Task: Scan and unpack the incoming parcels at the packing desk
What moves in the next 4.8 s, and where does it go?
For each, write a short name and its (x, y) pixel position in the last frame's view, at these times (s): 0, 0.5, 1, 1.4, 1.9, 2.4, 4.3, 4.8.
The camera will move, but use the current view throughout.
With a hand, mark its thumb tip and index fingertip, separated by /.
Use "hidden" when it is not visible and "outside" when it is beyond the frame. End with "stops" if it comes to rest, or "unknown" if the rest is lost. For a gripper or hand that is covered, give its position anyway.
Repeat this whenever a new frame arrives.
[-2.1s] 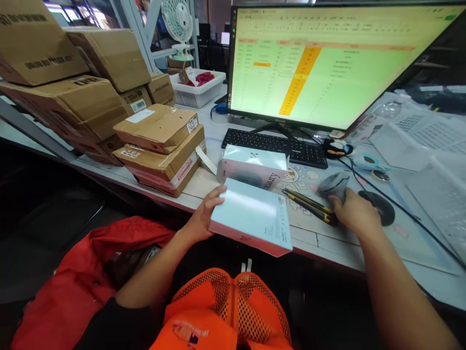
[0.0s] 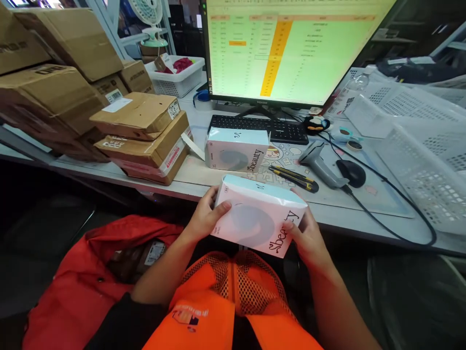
white beauty product box: (258, 216) (256, 257) (258, 257) (274, 263) (254, 271) (256, 210) (249, 217) (230, 194)
left hand: (231, 202)/(229, 190) (260, 254)/(264, 217) (246, 267)/(235, 225) (250, 295)/(233, 238) (207, 282)/(237, 261) (234, 212)/(232, 196) (216, 210)/(212, 191) unknown
right hand: (283, 216)/(292, 187) (270, 274)/(277, 218) (275, 265)/(280, 234) (269, 295)/(288, 260) (287, 295)/(273, 246) (274, 227)/(270, 206) (276, 189)/(285, 158) (243, 150)/(245, 128)

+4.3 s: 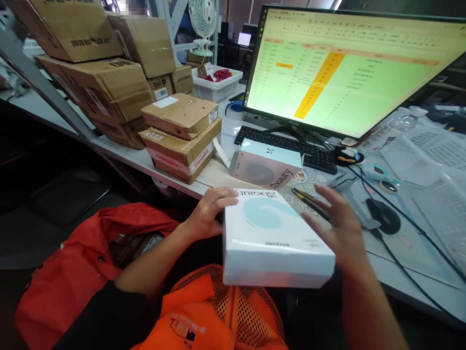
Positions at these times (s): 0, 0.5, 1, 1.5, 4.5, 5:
white beauty product box: (272, 238) (253, 208) (241, 188) (226, 231) (242, 242) (243, 241)
dented white beauty product box: (266, 165) (261, 164) (314, 144) (286, 154) stops
right hand: (302, 215)/(319, 185) (270, 166)/(276, 145) (307, 164)/(313, 155) (295, 178)/(307, 166) unknown

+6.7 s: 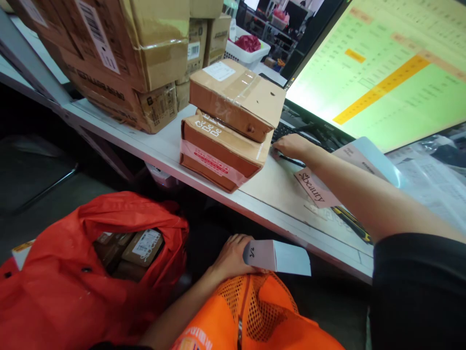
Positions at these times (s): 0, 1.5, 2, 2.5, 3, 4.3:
white beauty product box: (277, 257) (283, 271) (273, 259) (276, 263) (278, 261) (295, 219)
left hand: (260, 272)/(255, 242) (255, 276)/(253, 249) (247, 266)/(246, 241) (249, 270)/(246, 244) (248, 267)/(247, 242) (270, 242)/(253, 221)

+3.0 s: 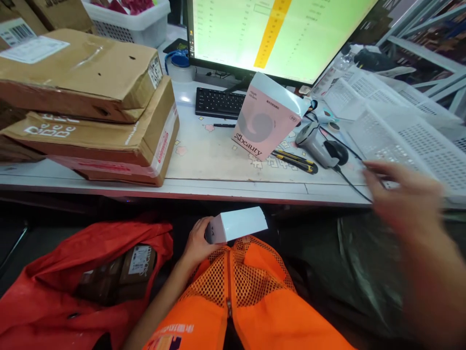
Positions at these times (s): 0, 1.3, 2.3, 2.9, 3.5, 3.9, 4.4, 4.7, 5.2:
white beauty product box: (237, 225) (211, 185) (207, 134) (206, 132) (221, 129) stops
dented white beauty product box: (267, 118) (267, 118) (272, 130) (271, 132) (283, 132) (274, 130) (257, 132) stops
left hand: (221, 241)/(214, 220) (212, 214)/(197, 201) (206, 168)/(173, 147) (205, 167)/(172, 148) (209, 177)/(179, 161) (268, 173)/(233, 139) (256, 156)/(231, 138) stops
right hand: (339, 166)/(335, 162) (402, 170)/(416, 152) (290, 129)/(294, 102) (288, 138)/(296, 107) (283, 143)/(304, 113) (294, 163)/(296, 133) (320, 151)/(326, 141) (312, 151)/(317, 142) (310, 150)/(313, 146)

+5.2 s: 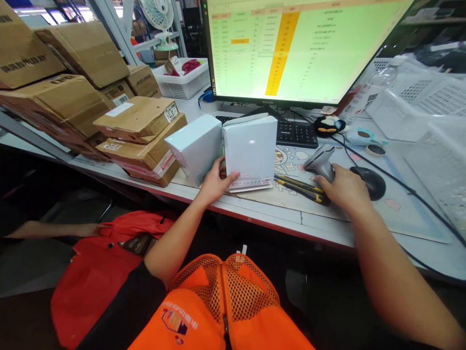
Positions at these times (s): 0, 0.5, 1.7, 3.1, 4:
dented white beauty product box: (250, 153) (274, 156) (238, 159) (254, 189) (257, 177)
gray handheld barcode scanner: (323, 165) (319, 163) (334, 173) stops
left hand: (237, 172)/(226, 157) (256, 190)/(235, 162) (234, 185)/(213, 169) (230, 196)/(222, 178) (232, 195)/(222, 174)
right hand: (315, 173)/(325, 169) (313, 171)/(322, 171) (365, 173)/(372, 163) (367, 157)/(373, 146) (294, 142)/(281, 129)

